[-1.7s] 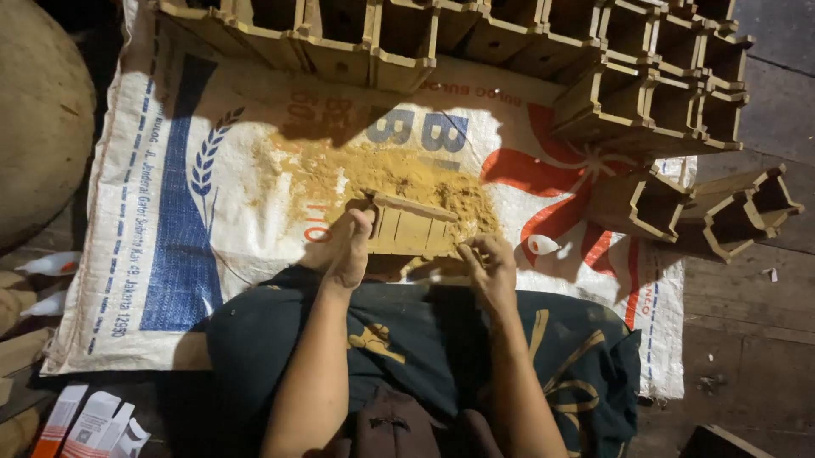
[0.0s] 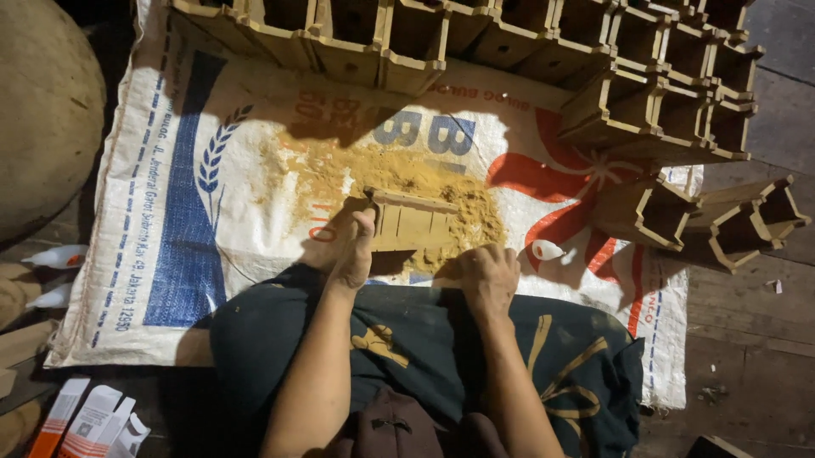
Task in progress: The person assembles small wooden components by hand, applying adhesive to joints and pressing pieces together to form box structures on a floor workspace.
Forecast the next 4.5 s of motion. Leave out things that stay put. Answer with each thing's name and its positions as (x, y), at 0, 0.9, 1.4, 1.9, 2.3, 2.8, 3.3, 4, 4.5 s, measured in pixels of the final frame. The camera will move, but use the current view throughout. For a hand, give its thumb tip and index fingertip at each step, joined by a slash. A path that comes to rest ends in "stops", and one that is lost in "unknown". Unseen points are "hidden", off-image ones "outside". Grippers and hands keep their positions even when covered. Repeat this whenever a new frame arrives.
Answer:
left hand: (361, 222)/(378, 212) (372, 206)/(394, 196) (355, 221)/(368, 201) (365, 210)/(389, 196) (365, 219)/(389, 214) (367, 217)/(389, 208) (370, 220)/(390, 215) (356, 211)/(383, 190) (360, 215)/(380, 206)
right hand: (464, 260)/(471, 259) (426, 258)/(408, 250) (439, 258)/(420, 248) (458, 256)/(464, 255) (422, 254)/(450, 224) (425, 246)/(455, 224) (445, 232)/(461, 218) (473, 263)/(476, 258) (539, 238)/(555, 244)

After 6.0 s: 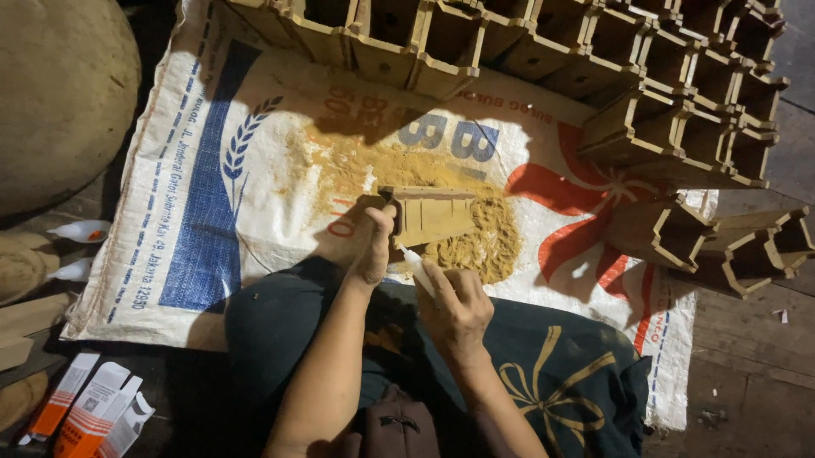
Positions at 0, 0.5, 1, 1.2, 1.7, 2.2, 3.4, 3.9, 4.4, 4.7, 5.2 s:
small white glue bottle: (418, 267) (418, 270) (416, 269) (418, 269) (419, 270) (424, 268) (450, 265) (458, 264) (465, 260) (472, 261) (483, 260)
left hand: (388, 206)/(415, 227) (381, 207)/(418, 215) (371, 211)/(408, 201) (374, 209)/(410, 200) (378, 210)/(411, 208) (373, 207)/(402, 229) (372, 212)/(404, 217) (378, 200)/(413, 233) (375, 214)/(393, 231) (373, 222)/(389, 216) (375, 216)/(396, 216)
right hand: (422, 275)/(426, 266) (424, 276)/(423, 267) (423, 277)/(421, 269) (423, 276)/(420, 269) (423, 277)/(421, 270) (427, 277)/(426, 271) (447, 266)/(449, 264) (454, 264)/(457, 265) (462, 264)/(467, 260) (467, 262)/(471, 258) (476, 263)/(482, 257)

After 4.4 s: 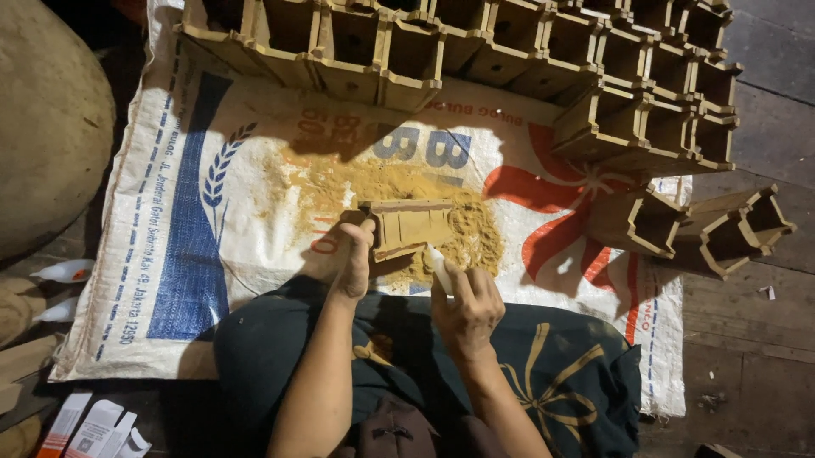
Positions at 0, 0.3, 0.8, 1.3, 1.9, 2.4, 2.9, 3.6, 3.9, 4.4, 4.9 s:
small tapered wooden box: (409, 228) (409, 227) (408, 229) (408, 229) (397, 227) (401, 246) (402, 257) (404, 257) (407, 261) (347, 224) (404, 250)
small white glue bottle: (438, 267) (445, 267) (456, 265) (469, 263) (528, 260) (474, 287) (442, 314) (438, 313) (461, 298) (551, 261) (551, 257)
left hand: (355, 228)/(375, 244) (355, 237)/(370, 230) (355, 231)/(377, 229) (344, 228)/(363, 231) (339, 233)/(374, 223) (326, 273)/(379, 226) (345, 283)/(367, 246) (347, 279)/(377, 246) (354, 273)/(387, 249) (352, 226)/(344, 250) (430, 286)/(424, 266)
right hand: (442, 271)/(445, 267) (446, 268)/(449, 264) (456, 268)/(460, 262) (469, 265)/(476, 260) (517, 264)/(534, 259) (470, 295)/(483, 286) (448, 322)/(448, 312) (448, 325)/(445, 312) (467, 312)/(471, 300) (547, 265)/(560, 258) (546, 276)/(572, 265)

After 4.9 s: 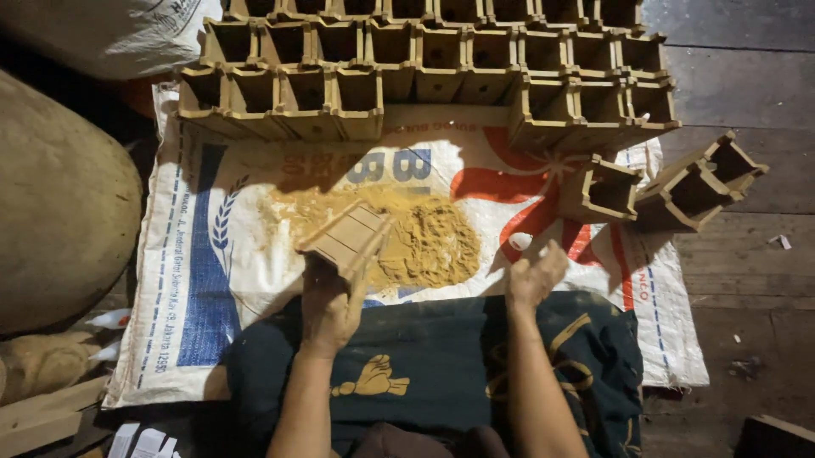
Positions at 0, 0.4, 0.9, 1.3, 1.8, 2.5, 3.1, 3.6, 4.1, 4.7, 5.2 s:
small tapered wooden box: (346, 242) (400, 264) (362, 257) (368, 257) (383, 263) (393, 254) (393, 250) (398, 252) (407, 256) (399, 262) (409, 262)
left hand: (374, 269)/(368, 254) (385, 303)/(377, 307) (363, 288)/(371, 276) (384, 281)/(335, 230) (386, 289)/(360, 226) (387, 285)/(372, 218) (389, 280)/(373, 216) (399, 282)/(377, 220) (391, 280)/(388, 224) (403, 275)/(390, 231) (393, 280)/(396, 230)
right hand: (523, 260)/(545, 245) (457, 248)/(447, 235) (447, 265)/(448, 252) (429, 267)/(431, 267) (429, 263)/(430, 258) (418, 234)/(416, 227) (419, 229)/(418, 216) (437, 245)/(439, 242) (431, 233)/(432, 232) (398, 243)/(403, 245) (396, 239)/(401, 230)

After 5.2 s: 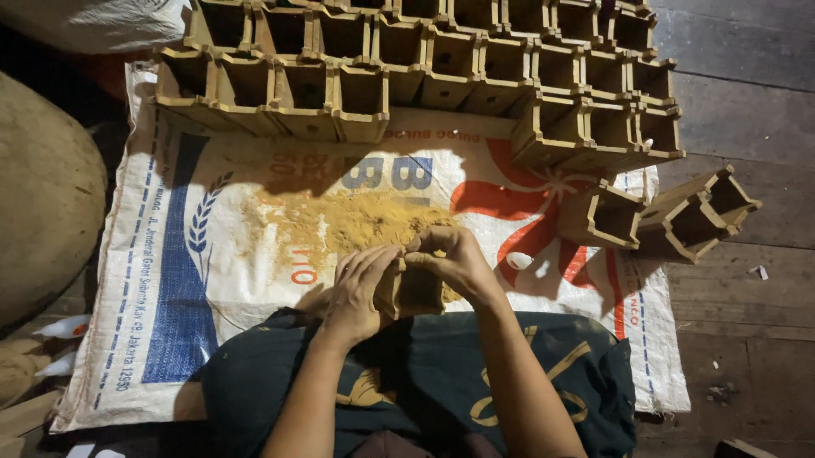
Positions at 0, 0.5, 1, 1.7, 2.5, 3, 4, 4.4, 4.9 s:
small tapered wooden box: (410, 284) (405, 278) (377, 256) (380, 254) (380, 253) (381, 252) (388, 256) stops
left hand: (391, 301)/(398, 250) (393, 309)/(387, 241) (374, 291)/(350, 223) (377, 293)/(353, 223) (379, 289)/(355, 221) (381, 289)/(357, 218) (386, 293)/(363, 221) (391, 288)/(364, 220) (376, 289)/(362, 222)
right hand: (400, 262)/(405, 252) (441, 247)/(444, 239) (441, 268)/(442, 269) (427, 268)/(426, 258) (405, 279)/(411, 266) (406, 277)/(411, 258) (439, 256)/(440, 258) (382, 280)/(383, 279) (388, 294)/(371, 291)

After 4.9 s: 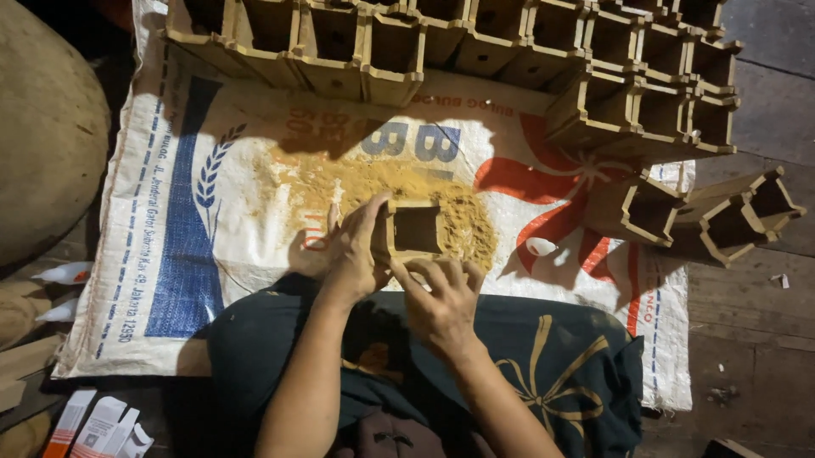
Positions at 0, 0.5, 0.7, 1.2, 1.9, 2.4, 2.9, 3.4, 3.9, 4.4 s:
small white glue bottle: (540, 246) (540, 246) (540, 246) (540, 246) (540, 246) (540, 246) (535, 254) (464, 277) stops
left hand: (393, 266)/(387, 195) (396, 269)/(390, 196) (396, 270)/(387, 193) (404, 266)/(383, 194) stops
right hand: (411, 274)/(393, 269) (417, 272)/(394, 257) (429, 271)/(408, 270) (454, 267)/(458, 262) (430, 247)/(439, 230) (526, 256)/(568, 263) (523, 263)/(537, 249) (465, 285)/(473, 273) stops

